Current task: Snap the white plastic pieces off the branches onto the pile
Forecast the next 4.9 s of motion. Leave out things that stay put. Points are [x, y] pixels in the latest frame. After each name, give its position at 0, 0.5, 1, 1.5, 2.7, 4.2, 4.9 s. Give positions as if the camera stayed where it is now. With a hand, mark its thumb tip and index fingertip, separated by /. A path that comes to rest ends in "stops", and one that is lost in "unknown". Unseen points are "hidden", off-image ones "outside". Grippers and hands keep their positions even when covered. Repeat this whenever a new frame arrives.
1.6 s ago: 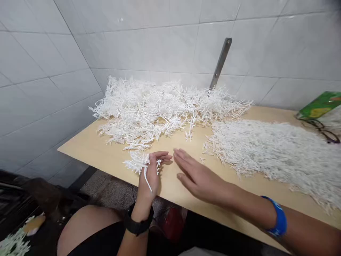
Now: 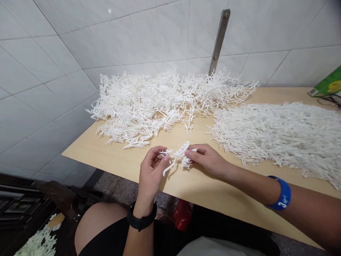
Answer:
white plastic branch: [178, 156] [179, 147] [170, 167] [166, 173] [163, 164] stops
left hand: [170, 156]/[166, 150] [174, 160]/[159, 139] [178, 167]/[182, 167] [182, 174]/[189, 151] [173, 156]/[182, 157] [171, 156]/[181, 152] [169, 155]/[177, 144]
right hand: [184, 152]/[188, 162] [194, 146]/[191, 161] [181, 177]/[187, 185] [182, 174]/[179, 178] [183, 167]/[195, 175] [182, 166]/[183, 174] [181, 163]/[175, 159]

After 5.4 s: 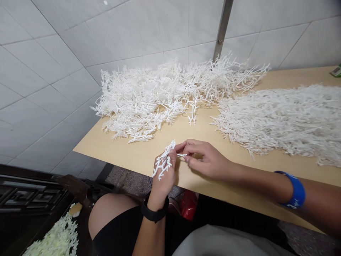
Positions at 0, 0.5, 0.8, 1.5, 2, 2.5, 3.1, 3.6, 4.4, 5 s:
white plastic branch: [165, 158] [157, 157] [168, 159] [157, 157] [168, 160] [167, 157] [163, 157] [161, 157] [163, 159] [144, 156]
left hand: [175, 149]/[183, 148] [164, 146]/[177, 137] [176, 150]/[182, 136] [160, 145]/[174, 139] [179, 151]/[187, 138] [169, 146]/[180, 152] [170, 147]/[180, 138] [160, 147]/[173, 150] [168, 150]/[181, 144] [148, 144]/[160, 140]
right hand: [187, 160]/[186, 165] [193, 153]/[183, 154] [180, 159]/[181, 159] [190, 151]/[186, 155] [180, 161]/[182, 164] [189, 161]/[194, 170] [178, 166]/[175, 162] [181, 163]/[192, 175] [178, 168]/[183, 174] [184, 159]/[170, 147]

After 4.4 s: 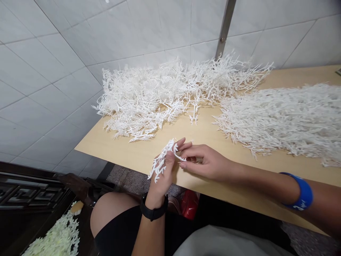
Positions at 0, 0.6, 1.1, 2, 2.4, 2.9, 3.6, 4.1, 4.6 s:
white plastic branch: [164, 158] [145, 155] [144, 157] [175, 165] [175, 163] [180, 147] [178, 148] [173, 153] [175, 154]
left hand: [170, 149]/[183, 143] [149, 143]/[161, 139] [148, 145]/[160, 141] [185, 159]/[187, 145] [187, 159]/[192, 163] [186, 158]/[193, 152] [201, 165]/[189, 138] [170, 150]/[181, 142] unknown
right hand: [180, 167]/[185, 174] [185, 158]/[171, 146] [227, 137]/[213, 128] [189, 157]/[180, 141] [189, 156]/[184, 155] [188, 149]/[188, 151] [183, 153]/[186, 163] [181, 163]/[183, 171] [185, 160]/[182, 151]

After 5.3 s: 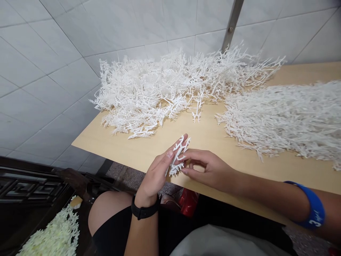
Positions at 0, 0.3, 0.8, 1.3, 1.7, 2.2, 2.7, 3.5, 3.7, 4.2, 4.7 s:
white plastic branch: [178, 154] [178, 156] [182, 160] [189, 164] [193, 165] [196, 160] [196, 166] [185, 152] [188, 152] [184, 151] [168, 142]
left hand: [173, 151]/[185, 139] [171, 151]/[185, 139] [178, 153]/[191, 141] [186, 161]/[200, 149] [189, 163]/[205, 154] [175, 171]/[195, 146] [189, 166]/[206, 158] [180, 154]/[190, 143] [183, 156]/[192, 143] [182, 155]/[193, 147] [168, 144]/[179, 137]
right hand: [183, 171]/[174, 166] [182, 173]/[174, 167] [182, 185]/[175, 182] [183, 188]/[192, 193] [180, 196]/[185, 195] [183, 179]/[186, 189] [180, 182]/[179, 191] [183, 159]/[183, 158] [181, 164]/[186, 165] [184, 162]/[198, 171] [194, 150]/[189, 147]

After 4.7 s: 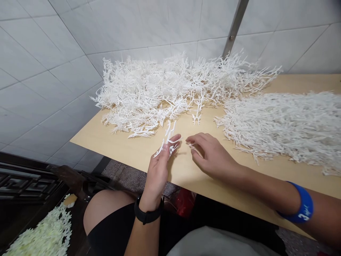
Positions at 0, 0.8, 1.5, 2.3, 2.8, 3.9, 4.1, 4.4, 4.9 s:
white plastic branch: [168, 142] [178, 145] [180, 145] [178, 147] [172, 143] [174, 145] [171, 145] [163, 143] [175, 142]
left hand: [168, 144]/[179, 137] [176, 148]/[186, 148] [180, 151]/[189, 140] [174, 149]/[185, 147] [174, 148]/[183, 137] [176, 150]/[187, 144] [175, 149]/[186, 148] [162, 145]/[178, 145] [174, 148]/[185, 141]
right hand: [193, 150]/[188, 147] [188, 161]/[196, 169] [177, 163]/[176, 162] [184, 164]/[191, 170] [184, 157]/[179, 155] [183, 161]/[190, 172] [183, 161]/[192, 171] [190, 152]/[190, 159] [177, 167]/[180, 173]

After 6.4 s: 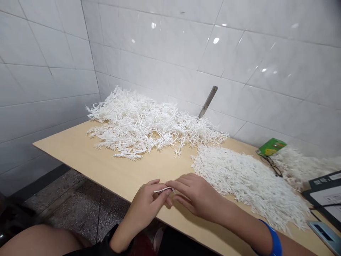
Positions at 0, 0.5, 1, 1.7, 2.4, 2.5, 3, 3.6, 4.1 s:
bushy white plastic branch: hidden hidden [161, 140] [182, 65] [161, 179] [162, 182] [163, 180] [158, 183] [148, 188]
left hand: [172, 190]/[174, 204] [164, 182]/[167, 177] [164, 182]/[167, 178] [163, 181]/[168, 179] [142, 173]/[159, 165] [150, 175]/[162, 168] [163, 178]/[161, 180] [175, 219]/[173, 199] [166, 184]/[170, 182]
right hand: [175, 196]/[169, 186] [196, 132]/[195, 114] [166, 145]/[164, 143] [188, 65]/[189, 66] [165, 177]/[164, 181] [166, 183]/[165, 189] [173, 178]/[171, 190] [173, 182]/[169, 197] [167, 191]/[172, 204]

